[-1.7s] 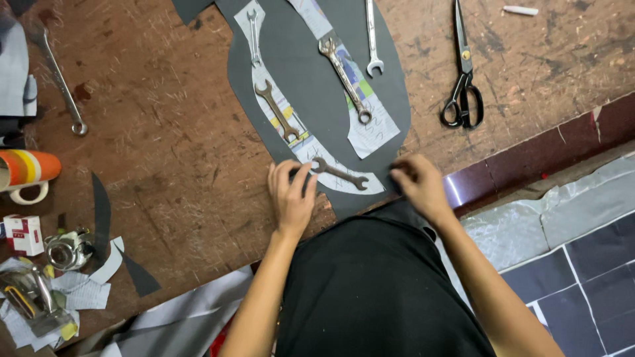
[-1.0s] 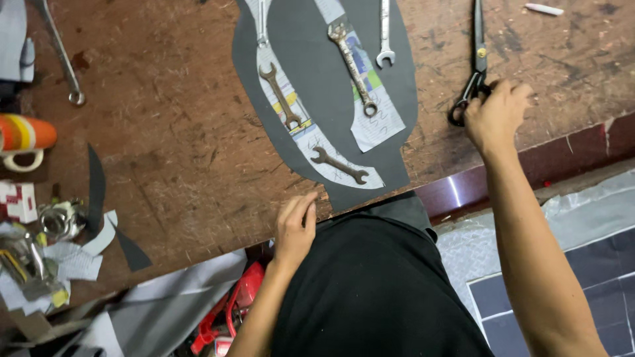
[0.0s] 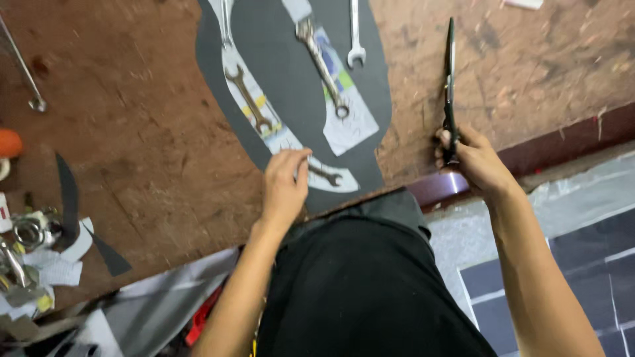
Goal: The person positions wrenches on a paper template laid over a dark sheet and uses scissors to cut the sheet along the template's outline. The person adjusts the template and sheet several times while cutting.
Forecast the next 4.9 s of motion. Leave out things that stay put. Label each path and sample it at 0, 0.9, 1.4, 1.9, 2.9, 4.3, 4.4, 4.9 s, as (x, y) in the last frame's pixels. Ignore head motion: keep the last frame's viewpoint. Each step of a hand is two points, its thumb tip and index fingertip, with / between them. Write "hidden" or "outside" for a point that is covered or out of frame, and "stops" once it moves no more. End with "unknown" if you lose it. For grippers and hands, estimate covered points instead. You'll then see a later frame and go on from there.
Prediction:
black-handled tailor scissors: (449, 97) (401, 226) (395, 215) (393, 215) (430, 164) (411, 177) (406, 174) (385, 178)
left hand: (305, 163)/(309, 153) (339, 184)/(344, 170) (339, 180)/(345, 167) (342, 182)/(349, 170) (334, 180)/(349, 164) (343, 176)/(339, 163) stops
right hand: (443, 135)/(441, 136) (430, 265)/(409, 251) (414, 260)/(401, 245) (409, 257)/(399, 242) (482, 186)/(462, 181) (455, 203)/(442, 194) (450, 202)/(440, 196) (426, 210)/(417, 206)

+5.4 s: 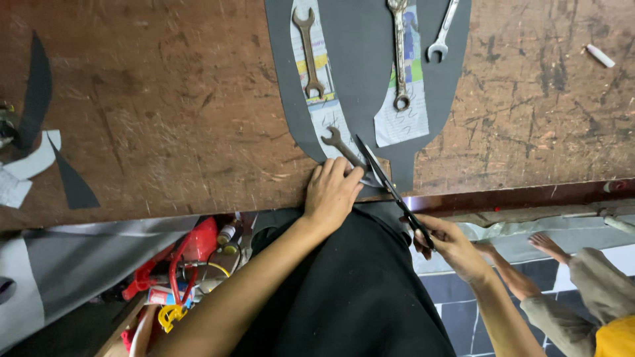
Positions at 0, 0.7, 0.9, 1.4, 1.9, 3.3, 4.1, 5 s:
black-handled tailor scissors: (395, 194) (384, 182) (379, 177) (378, 169) (372, 165) (352, 118) (343, 113) (327, 95)
left hand: (362, 186)/(358, 176) (349, 185)/(360, 173) (347, 188)/(361, 176) (326, 131)/(326, 104) (324, 123)/(313, 79) (318, 120)/(309, 75) outside outside
right hand: (416, 232)/(404, 220) (400, 224)/(389, 212) (396, 219)/(385, 206) (391, 204)/(381, 194) (384, 199)/(376, 190) (360, 154)/(350, 149) (351, 151)/(344, 143) (319, 130)/(317, 129)

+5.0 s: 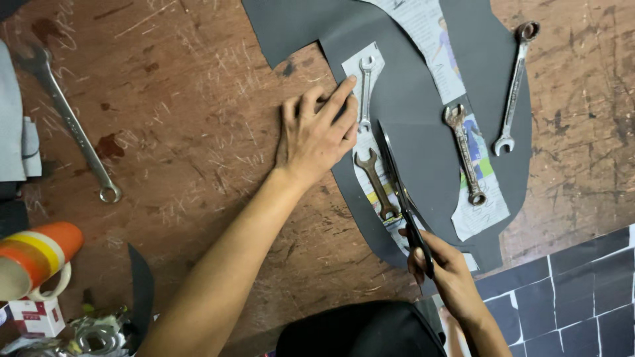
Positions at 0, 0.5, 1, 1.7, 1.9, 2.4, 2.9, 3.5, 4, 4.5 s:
black-handled tailor scissors: (404, 200) (386, 194) (361, 184) (356, 156) (357, 148) (360, 138) (405, 124) (409, 100) (408, 90) (409, 87)
left hand: (354, 124)/(352, 100) (349, 121)/(348, 96) (345, 119)/(344, 95) (344, 116)/(341, 93) (342, 114)/(339, 92) (340, 107)/(335, 86) (340, 105)/(335, 82) (338, 104)/(333, 81) (341, 102)/(336, 77) (342, 100)/(340, 76)
right hand: (413, 248)/(401, 232) (389, 242)/(377, 228) (358, 232)/(346, 216) (353, 205)/(339, 191) (353, 199)/(337, 185) (363, 184)/(344, 173) (433, 167)/(406, 165) (440, 137)/(416, 135) (440, 135)/(418, 132) (436, 129)/(417, 126)

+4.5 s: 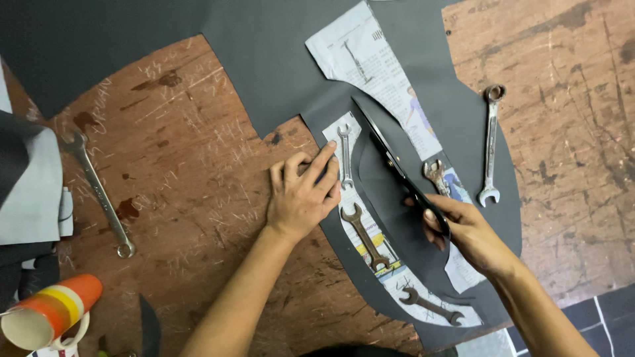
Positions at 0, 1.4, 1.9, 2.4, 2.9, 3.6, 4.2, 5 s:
black-handled tailor scissors: (399, 172) (473, 71) (471, 77) (456, 71) (449, 72) (484, 308) outside (594, 336)
left hand: (336, 182)/(333, 162) (349, 184)/(348, 166) (351, 186)/(348, 165) (353, 188)/(350, 164) (354, 185)/(351, 162) (340, 181)/(339, 168) outside outside
right hand: (424, 213)/(409, 206) (523, 66)/(496, 65) (539, 69)/(504, 65) (541, 63)/(502, 59) (550, 51)/(490, 61) outside/(491, 334) outside outside/(628, 354)

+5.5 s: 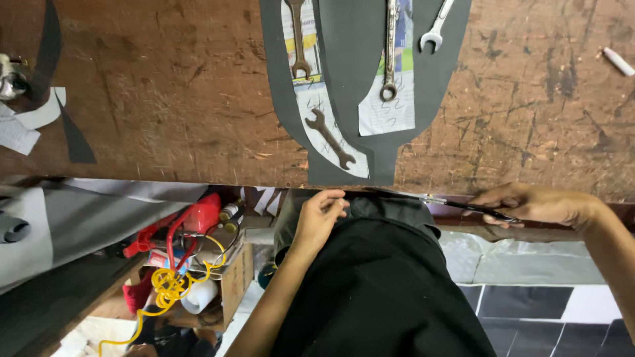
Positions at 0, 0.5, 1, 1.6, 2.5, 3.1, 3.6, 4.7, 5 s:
black-handled tailor scissors: (442, 201) (436, 191) (428, 192) (451, 191) (411, 194) (421, 200) (461, 201) (413, 192) (405, 195)
left hand: (341, 201)/(342, 195) (336, 194)/(338, 190) (343, 195)/(346, 188) (339, 193)/(341, 186) (339, 194)/(343, 187) (334, 190)/(334, 185) (341, 192)/(342, 183) (334, 193)/(337, 184) (309, 187)/(309, 171)
right hand: (484, 219)/(466, 211) (483, 215)/(462, 201) (476, 214)/(459, 202) (497, 209)/(479, 198) (454, 214)/(445, 200) (464, 224)/(454, 210) (508, 225)/(487, 212) (463, 215)/(448, 200) (458, 229)/(437, 204)

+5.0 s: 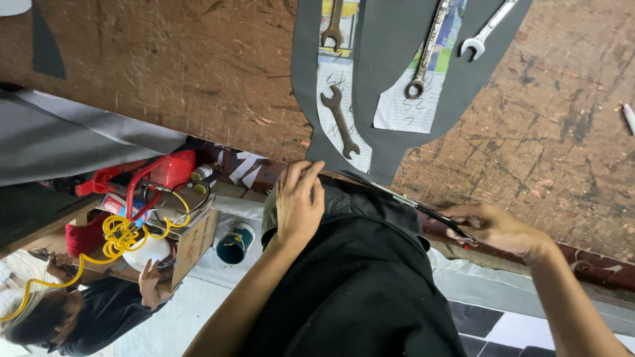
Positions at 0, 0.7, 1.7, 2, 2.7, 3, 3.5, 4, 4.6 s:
black-handled tailor scissors: (409, 202) (390, 205) (368, 205) (365, 206) (357, 199) (357, 198) (351, 196) (352, 191) (349, 198)
left hand: (319, 182)/(321, 167) (316, 187)/(322, 165) (316, 195)/(327, 166) (315, 197)/(330, 166) (312, 201)/(332, 170) (312, 202)/(334, 172) (310, 207)/(335, 179) (314, 205)/(335, 180) (323, 138)/(319, 135)
right hand: (460, 240)/(438, 214) (430, 247)/(410, 225) (392, 246)/(384, 230) (386, 247)/(379, 233) (374, 245)/(367, 228) (368, 241)/(362, 225) (360, 238)/(355, 222) (361, 236)/(355, 221) (354, 239)/(349, 225)

